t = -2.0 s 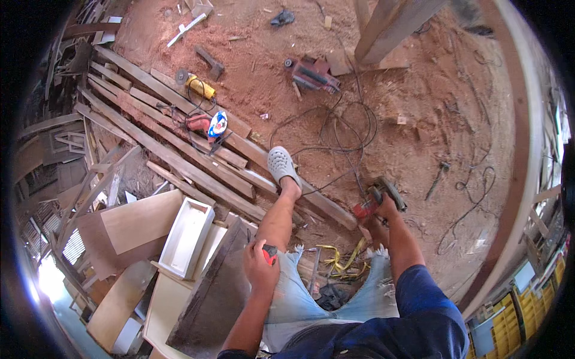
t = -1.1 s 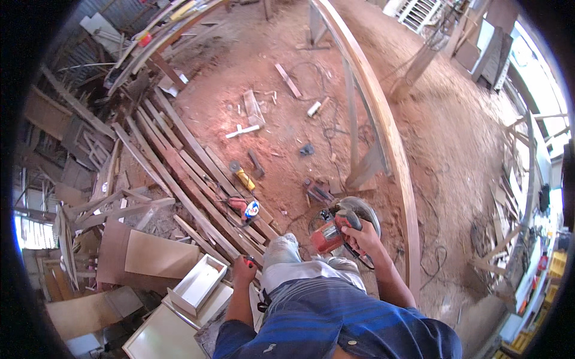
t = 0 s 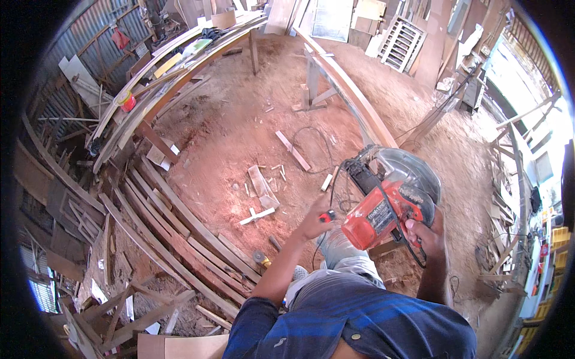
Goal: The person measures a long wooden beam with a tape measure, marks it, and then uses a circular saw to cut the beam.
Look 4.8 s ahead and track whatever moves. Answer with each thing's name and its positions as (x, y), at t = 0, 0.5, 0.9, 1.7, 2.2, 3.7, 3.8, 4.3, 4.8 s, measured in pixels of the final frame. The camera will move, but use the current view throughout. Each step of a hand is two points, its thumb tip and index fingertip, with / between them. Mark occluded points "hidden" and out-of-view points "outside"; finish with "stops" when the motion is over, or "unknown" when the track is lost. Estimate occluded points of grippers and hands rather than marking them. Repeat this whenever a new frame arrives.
red circular saw: (391, 199) (368, 148) (361, 121) (324, 54) (320, 41) stops
red and black tape measure: (327, 216) (271, 156) (238, 81) (255, 23) (273, 21) (302, 22) (308, 24) (320, 26) (301, 46)
black saw power cord with plug: (332, 193) (304, 149) (287, 133) (284, 54) (290, 43) (318, 44) (317, 45) (312, 48) (307, 59)
left hand: (331, 225)/(333, 211) (273, 163)/(279, 158) (246, 85)/(247, 82) (258, 25)/(260, 25) (277, 22)/(276, 23) (302, 22)/(305, 25) (309, 23)/(313, 26) (318, 26)/(320, 29) (295, 45)/(297, 48)
right hand: (411, 221)/(408, 206) (371, 156)/(371, 150) (362, 125)/(364, 121) (325, 56)/(327, 56) (317, 43)/(319, 42) (318, 45)/(320, 47) (304, 40)/(307, 42) (315, 71)/(310, 76) (303, 47)/(299, 51)

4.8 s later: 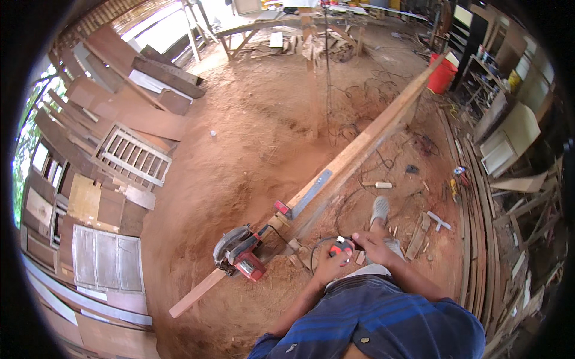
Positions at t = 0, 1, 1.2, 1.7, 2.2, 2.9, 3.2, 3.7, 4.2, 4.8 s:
red and black tape measure: (341, 249) (422, 240) (431, 236) (330, 254) (421, 235) (259, 297) (254, 300) (358, 234) (385, 211) (393, 177)
black saw power cord with plug: (314, 249) (428, 235) (440, 231) (422, 224) (434, 230) (388, 256) (394, 280) (421, 213) (442, 203) (427, 152)
left hand: (351, 255)/(352, 250) (424, 245)/(424, 227) (438, 243)/(434, 230) (341, 254)/(336, 250) (427, 242)/(426, 230) (270, 293)/(265, 286) (262, 293)/(259, 290) (367, 235)/(361, 234) (392, 211)/(385, 214) (400, 175)/(391, 179)
right hand: (354, 236)/(352, 246) (431, 237)/(431, 230) (441, 236)/(440, 232) (470, 203)/(472, 200) (438, 233)/(436, 223) (462, 219)/(465, 218) (480, 232)/(482, 233) (463, 219)/(457, 212) (474, 175)/(470, 178) (456, 134)/(453, 138)

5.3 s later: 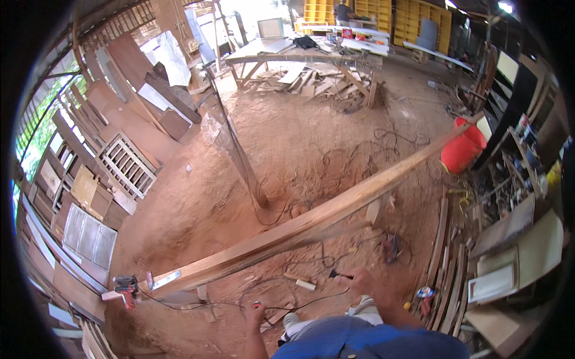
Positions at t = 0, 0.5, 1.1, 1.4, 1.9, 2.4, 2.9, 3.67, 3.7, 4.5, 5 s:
red and black tape measure: (256, 305) (316, 310) (305, 321) (307, 319) (330, 316) (377, 303) (374, 306) (364, 314) (364, 313) (343, 298) (354, 275)
black saw power cord with plug: (305, 304) (352, 291) (333, 309) (335, 300) (344, 298) (324, 294) (326, 304) (317, 306) (314, 304) (282, 307) (305, 304)
white power strip: (305, 285) (305, 285) (305, 285) (305, 285) (305, 285) (305, 285) (305, 285) (316, 293) (320, 294) (358, 285) (373, 264)
left hand: (264, 304)/(261, 309) (326, 307)/(318, 310) (312, 318)/(306, 320) (315, 316)/(313, 317) (326, 309)/(329, 310) (370, 297)/(373, 298) (371, 300)/(372, 303) (364, 309)/(364, 309) (363, 309)/(363, 308) (349, 292)/(347, 287) (367, 266)/(354, 261)
right hand: (337, 281)/(338, 277) (377, 254)/(374, 253) (359, 271)/(357, 264) (355, 272)/(353, 264) (366, 265)/(364, 262) (374, 267)/(375, 265) (356, 272)/(357, 269) (331, 293)/(329, 292) (334, 292)/(331, 292) (368, 275)/(358, 272) (374, 255)/(367, 255)

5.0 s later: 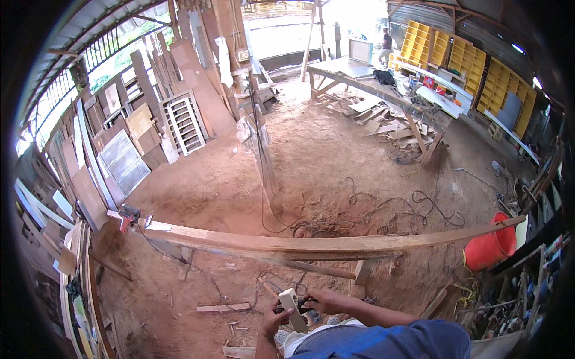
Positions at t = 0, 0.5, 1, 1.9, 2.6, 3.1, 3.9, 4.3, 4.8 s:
red and black tape measure: (279, 308) (290, 305) (293, 305) (295, 304) hidden hidden outside (167, 350) (124, 312)
black saw power cord with plug: (225, 301) (226, 298) (229, 295) (231, 293) (208, 284) (216, 277) stops
white power strip: (293, 310) (303, 307) (308, 307) (310, 305) (295, 306) hidden hidden hidden hidden
left hand: (293, 309)/(290, 298) (306, 311)/(297, 291) (310, 312)/(301, 291) (309, 311)/(299, 293) (247, 338)/(245, 339) (222, 330)/(222, 331) outside (162, 340)/(167, 345) (125, 306)/(126, 310)
right hand: (305, 304)/(303, 300) (314, 298)/(316, 302) (318, 298)/(319, 300) (315, 301)/(316, 299) (282, 300)/(287, 295) (201, 293)/(203, 288) (141, 250)/(143, 249) (129, 228)/(131, 226) (138, 219)/(139, 212)

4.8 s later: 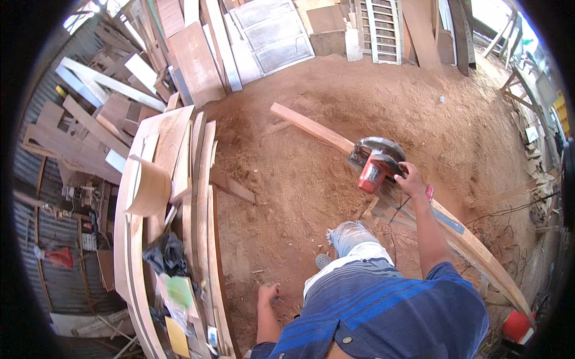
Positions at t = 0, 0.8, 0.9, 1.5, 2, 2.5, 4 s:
red circular saw: (377, 162) (373, 167) (371, 162) (299, 151) (280, 137) (237, 110) (252, 89)
red and black tape measure: (275, 295) (284, 127) (288, 127) (284, 113) (280, 102) (280, 92) (335, 111)
black saw power cord with plug: (392, 233) hidden hidden hidden hidden (304, 180) (331, 136)
left hand: (280, 286)/(278, 290) (287, 139)/(289, 132) (291, 139)/(296, 133) (286, 130)/(290, 131) (292, 114)/(288, 117) (279, 109)/(280, 108) (336, 114)/(340, 122)
right hand: (395, 176)/(399, 163) (374, 187)/(378, 184) (365, 179)/(373, 179) (297, 156)/(304, 160) (278, 137)/(273, 138) (232, 105)/(228, 103) (248, 80)/(250, 76)

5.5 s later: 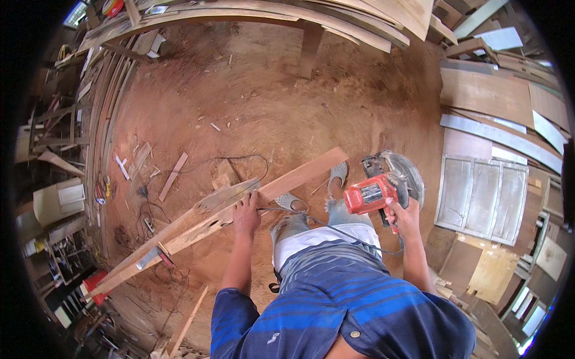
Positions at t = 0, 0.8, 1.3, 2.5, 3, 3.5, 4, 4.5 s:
red circular saw: (386, 187) (360, 196) (356, 194) (346, 184) stops
black saw power cord with plug: (305, 215) (375, 195) stops
left hand: (257, 211)/(254, 190) (224, 203)/(216, 195) (294, 182)/(281, 171) (270, 169)/(256, 176) (265, 167)/(254, 176) (271, 167)/(258, 177) (268, 167)/(256, 175) (273, 167)/(262, 177)
right hand: (389, 199)/(391, 205) (365, 216)/(368, 213) (355, 217)/(358, 213) (337, 217)/(335, 201) (339, 215)/(332, 202) stops

